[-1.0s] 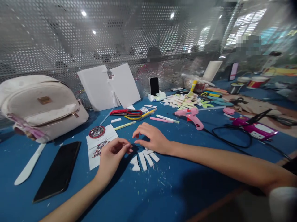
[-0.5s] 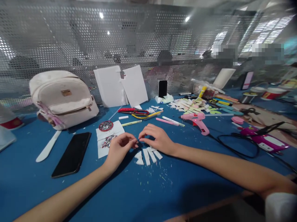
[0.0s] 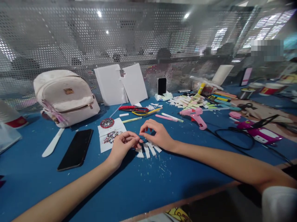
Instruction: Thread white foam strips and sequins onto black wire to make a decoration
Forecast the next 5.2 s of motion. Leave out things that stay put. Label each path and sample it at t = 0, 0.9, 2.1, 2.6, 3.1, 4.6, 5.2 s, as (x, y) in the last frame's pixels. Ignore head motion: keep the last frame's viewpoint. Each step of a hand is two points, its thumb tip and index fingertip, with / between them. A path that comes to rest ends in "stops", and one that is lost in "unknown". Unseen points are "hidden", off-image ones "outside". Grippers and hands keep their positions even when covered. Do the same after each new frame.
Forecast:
left hand: (140, 137)/(139, 139) (137, 134)/(136, 137) (142, 135)/(139, 139) (142, 135)/(141, 139) (139, 133)/(138, 136) (137, 137)/(141, 138) (136, 132)/(137, 133)

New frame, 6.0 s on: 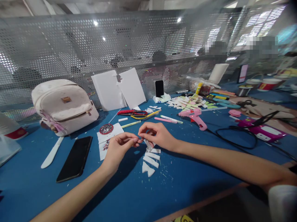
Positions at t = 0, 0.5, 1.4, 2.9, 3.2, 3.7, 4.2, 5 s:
right hand: (140, 135)/(140, 136) (140, 136)/(140, 137) (141, 137)/(140, 138) (142, 137)/(142, 137) (142, 136)/(143, 136) (142, 136)/(141, 136) (140, 138)/(140, 137) (138, 142)/(141, 139)

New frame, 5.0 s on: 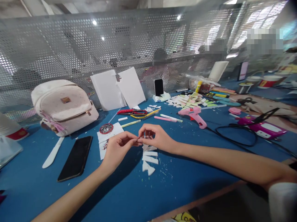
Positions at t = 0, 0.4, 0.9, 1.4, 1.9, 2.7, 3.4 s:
left hand: (138, 138)/(138, 140) (136, 137)/(136, 139) (138, 137)/(137, 140) (135, 140)/(138, 142) (131, 142)/(137, 138) (131, 143)/(138, 139) (133, 145)/(138, 141)
right hand: (137, 141)/(140, 138) (139, 138)/(141, 138) (140, 137)/(139, 138) (138, 138)/(140, 138) (138, 134)/(138, 137) (137, 141)/(135, 141) (138, 144)/(138, 146)

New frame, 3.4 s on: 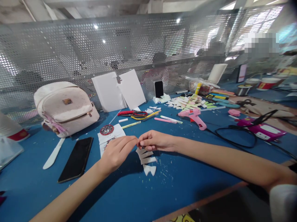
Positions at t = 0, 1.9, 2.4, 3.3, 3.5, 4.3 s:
left hand: (133, 146)/(139, 142) (137, 145)/(140, 147) (137, 145)/(140, 146) (138, 139)/(139, 141) (138, 140)/(139, 142) (140, 143)/(141, 145)

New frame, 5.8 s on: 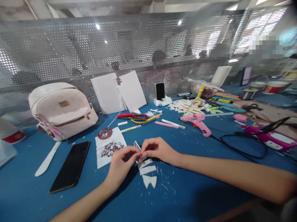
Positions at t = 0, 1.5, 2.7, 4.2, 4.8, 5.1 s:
right hand: (142, 156)/(143, 154) (142, 156)/(142, 153) (143, 145)/(142, 151) (143, 151)/(143, 151) stops

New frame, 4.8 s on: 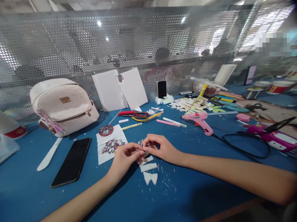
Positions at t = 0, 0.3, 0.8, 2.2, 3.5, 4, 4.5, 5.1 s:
left hand: (146, 150)/(145, 152) (145, 149)/(145, 153) (144, 146)/(144, 151) (145, 153)/(144, 152) (145, 153)/(146, 152) (145, 149)/(145, 153) (145, 149)/(145, 157) (147, 151)/(147, 158)

